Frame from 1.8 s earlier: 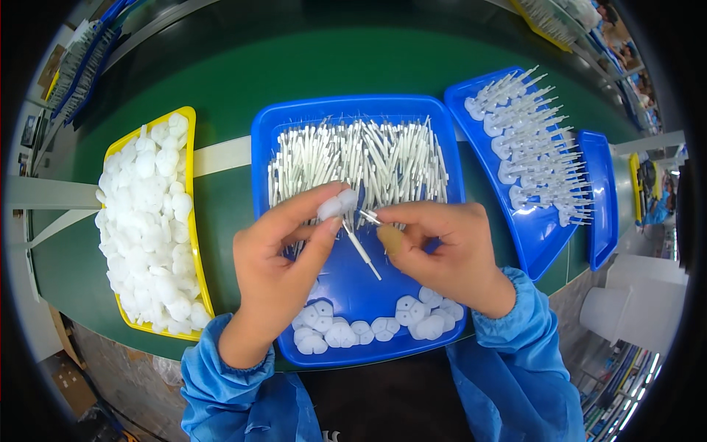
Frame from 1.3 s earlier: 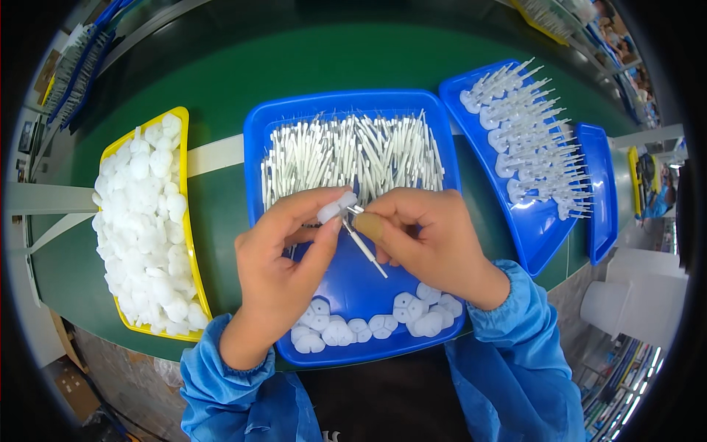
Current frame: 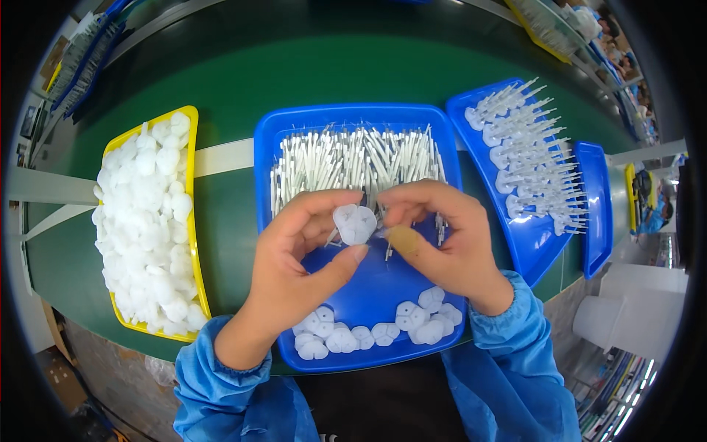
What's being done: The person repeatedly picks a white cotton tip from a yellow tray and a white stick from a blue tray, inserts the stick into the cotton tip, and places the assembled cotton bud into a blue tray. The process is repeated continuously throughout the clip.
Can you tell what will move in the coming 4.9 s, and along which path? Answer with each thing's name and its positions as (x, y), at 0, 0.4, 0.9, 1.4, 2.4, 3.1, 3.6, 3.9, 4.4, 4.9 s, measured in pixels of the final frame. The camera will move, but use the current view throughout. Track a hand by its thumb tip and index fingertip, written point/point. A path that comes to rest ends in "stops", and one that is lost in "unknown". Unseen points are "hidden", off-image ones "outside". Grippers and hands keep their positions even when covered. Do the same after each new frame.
white plastic disc base: (355, 223) (369, 240) (341, 212) (329, 200) (345, 219) (344, 219) (351, 228) (353, 231) (363, 228) (372, 242)
white metal-tipped stick: hidden hidden (338, 241) (342, 236) (349, 261) (358, 267) (373, 270) (377, 270) hidden hidden
white metal-tipped stick: hidden hidden (363, 249) (363, 232) (367, 265) (367, 259) (377, 266) (381, 264) (386, 265) hidden
white metal-tipped stick: hidden hidden hidden (393, 255) (378, 233) (378, 230) (401, 239) (373, 228) (399, 239) hidden
left hand: (358, 254)/(356, 195) (364, 271)/(383, 212) (320, 228)/(338, 187) (317, 219)/(327, 179) (331, 243)/(349, 199) (332, 240)/(342, 203) (335, 247)/(352, 213) (334, 250)/(356, 214) (363, 253)/(354, 198) (370, 269)/(376, 208)
right hand: (387, 234)/(382, 201) (380, 235)/(387, 223) (429, 248)/(424, 235) (402, 252)/(396, 247) (388, 243)/(376, 225) (385, 249)/(375, 237) (379, 238)/(377, 226) (383, 239)/(379, 229) (379, 241)/(384, 223) (386, 248)/(386, 222)

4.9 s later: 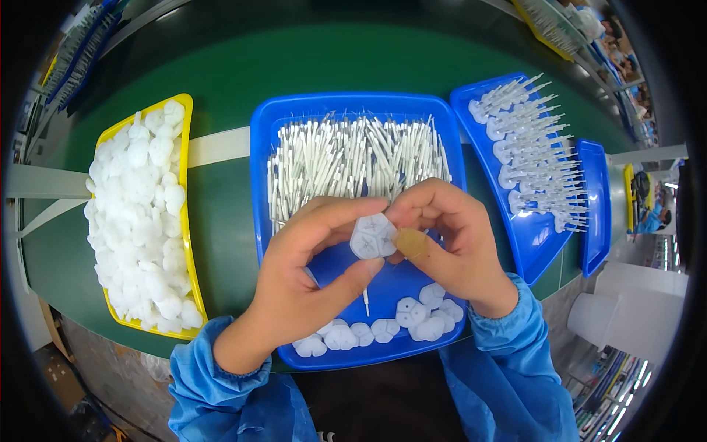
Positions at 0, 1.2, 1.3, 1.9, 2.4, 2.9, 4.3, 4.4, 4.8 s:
white plastic disc base: (373, 236) (380, 244) (381, 245) (382, 246) (386, 266) (389, 283) (380, 274) (380, 273) (548, 225)
white metal-tipped stick: (366, 298) (366, 298) (366, 298) (366, 298) hidden hidden hidden hidden (340, 304)
left hand: (371, 264)/(379, 201) (371, 271)/(388, 211) (371, 271)/(388, 212) (376, 275)/(392, 215) (355, 278)/(402, 240) (337, 299)/(344, 275) (352, 286)/(354, 278) (344, 280)/(345, 271) (325, 282)/(324, 278)
right hand: (388, 243)/(388, 215) (398, 243)/(398, 226) (399, 243)/(399, 226) (399, 259)/(398, 232) (400, 283)/(408, 253) (412, 289)/(408, 280) (391, 290)/(387, 284) (400, 288)/(398, 282) (547, 238)/(551, 236)

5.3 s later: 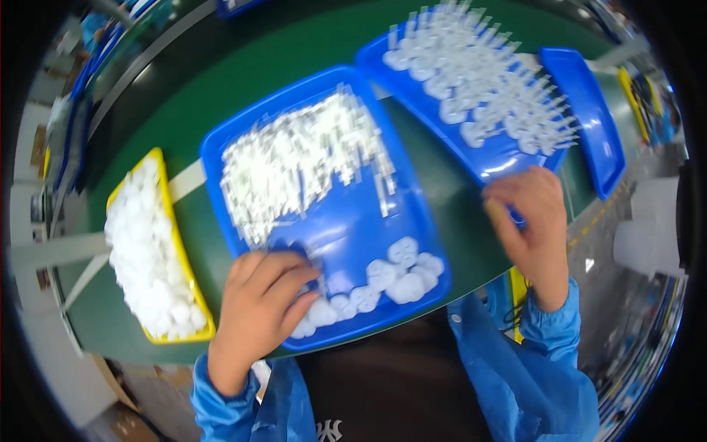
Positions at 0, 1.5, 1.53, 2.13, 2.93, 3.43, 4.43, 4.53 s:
white plastic disc base: hidden (276, 202) (276, 201) (273, 198) (286, 205) (289, 201) (291, 208) (293, 212)
white metal-tipped stick: hidden (296, 207) (296, 207) (304, 204) (285, 194) (320, 201) hidden hidden
left hand: (311, 297)/(310, 275) (275, 221)/(266, 187) (275, 220)/(266, 185) (279, 218)/(271, 181) (280, 226)/(275, 184) (298, 228)/(272, 180) (303, 229)/(273, 188) (304, 231)/(277, 190)
right hand: (487, 207)/(490, 194) (319, 207)/(297, 199) (321, 208)/(298, 199) (316, 212)/(301, 197) (308, 203)/(306, 191) (319, 209)/(302, 192) (344, 225)/(298, 215) (342, 216)/(299, 201)

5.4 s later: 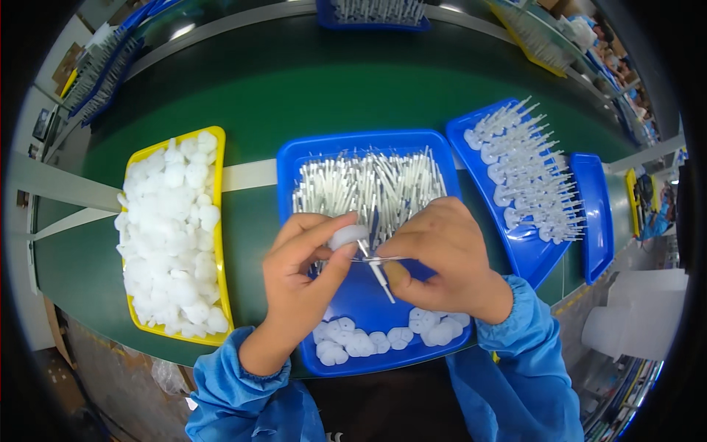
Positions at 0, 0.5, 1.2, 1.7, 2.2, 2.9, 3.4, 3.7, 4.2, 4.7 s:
white plastic disc base: (348, 236) (341, 233) (344, 233) (353, 246) (362, 241) (353, 245) (364, 246) (350, 243) (349, 245) (334, 229)
white metal-tipped stick: (378, 273) (368, 267) (367, 268) (375, 265) (390, 274) (375, 280) (364, 284) (356, 286) (345, 290) (343, 272)
white metal-tipped stick: (381, 259) (391, 249) (381, 246) (368, 239) (402, 252) (388, 264) (377, 273) (370, 279) (364, 283) (359, 264)
left hand: (350, 250)/(350, 217) (340, 245)/(341, 211) (336, 245)/(344, 216) (346, 254)/(356, 224) (360, 262)/(363, 223) (364, 265)/(357, 216) (368, 269)/(368, 220) (348, 253)/(358, 226) (340, 250)/(352, 219) (336, 254)/(333, 198)
right hand: (393, 257)/(389, 250) (383, 253)/(380, 237) (373, 255)/(373, 241) (373, 249)/(379, 244) (379, 252)/(381, 243) (393, 264)/(369, 242) (402, 246)/(382, 225) (411, 247)/(399, 233) (395, 242)/(378, 233) (397, 243)/(394, 235)

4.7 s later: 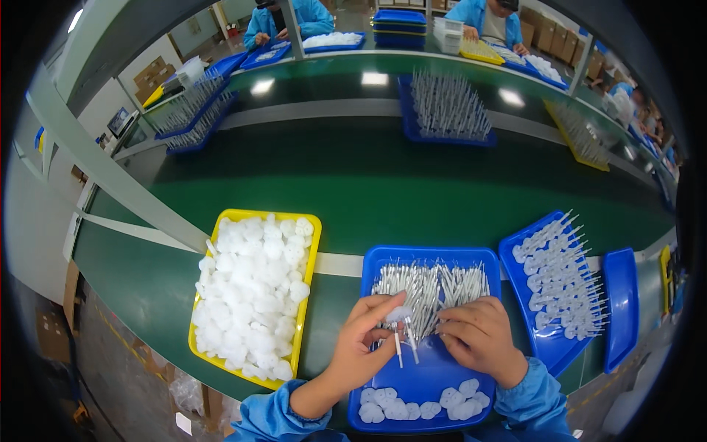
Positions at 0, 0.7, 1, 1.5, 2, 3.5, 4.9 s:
white plastic disc base: (399, 315) (419, 307) (419, 304) (419, 302) (414, 300) (427, 314) (435, 320)
white metal-tipped stick: (399, 348) (412, 339) (411, 337) (414, 335) (425, 330) (439, 339) hidden
white metal-tipped stick: (413, 344) (428, 341) (429, 337) (424, 335) (430, 326) (443, 337) hidden
white metal-tipped stick: hidden (451, 320) (450, 320) (445, 315) (452, 320) (440, 310) hidden
left hand: (396, 333)/(403, 291) (420, 323)/(424, 283) (417, 321)/(419, 285) (410, 315)/(418, 287) (405, 313)/(416, 287) (414, 327)/(431, 302) (432, 340)/(439, 297)
right hand: (445, 332)/(444, 325) (451, 331)/(461, 320) (434, 323)/(437, 302) (446, 321)/(444, 307) (444, 322)/(444, 308) (440, 318)/(445, 313) (463, 329)/(445, 309)

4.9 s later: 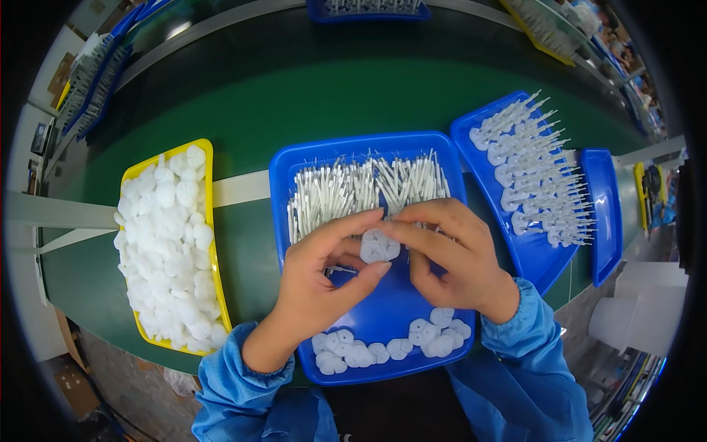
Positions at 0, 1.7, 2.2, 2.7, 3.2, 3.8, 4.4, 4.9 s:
white plastic disc base: (379, 245) (412, 287) (558, 252) stops
left hand: (381, 271)/(378, 213) (364, 301)/(376, 284) (346, 307)/(359, 302) (353, 324)/(348, 329) (351, 302)/(368, 300) (424, 290)/(425, 240) (394, 295)/(393, 227) (414, 310)/(415, 245)
right hand: (420, 252)/(388, 231) (434, 301)/(433, 292) (561, 262)/(565, 264) (561, 258)/(564, 258) (560, 280)/(563, 276) (285, 436)/(221, 407) (290, 387)/(294, 346) (275, 403)/(308, 352)

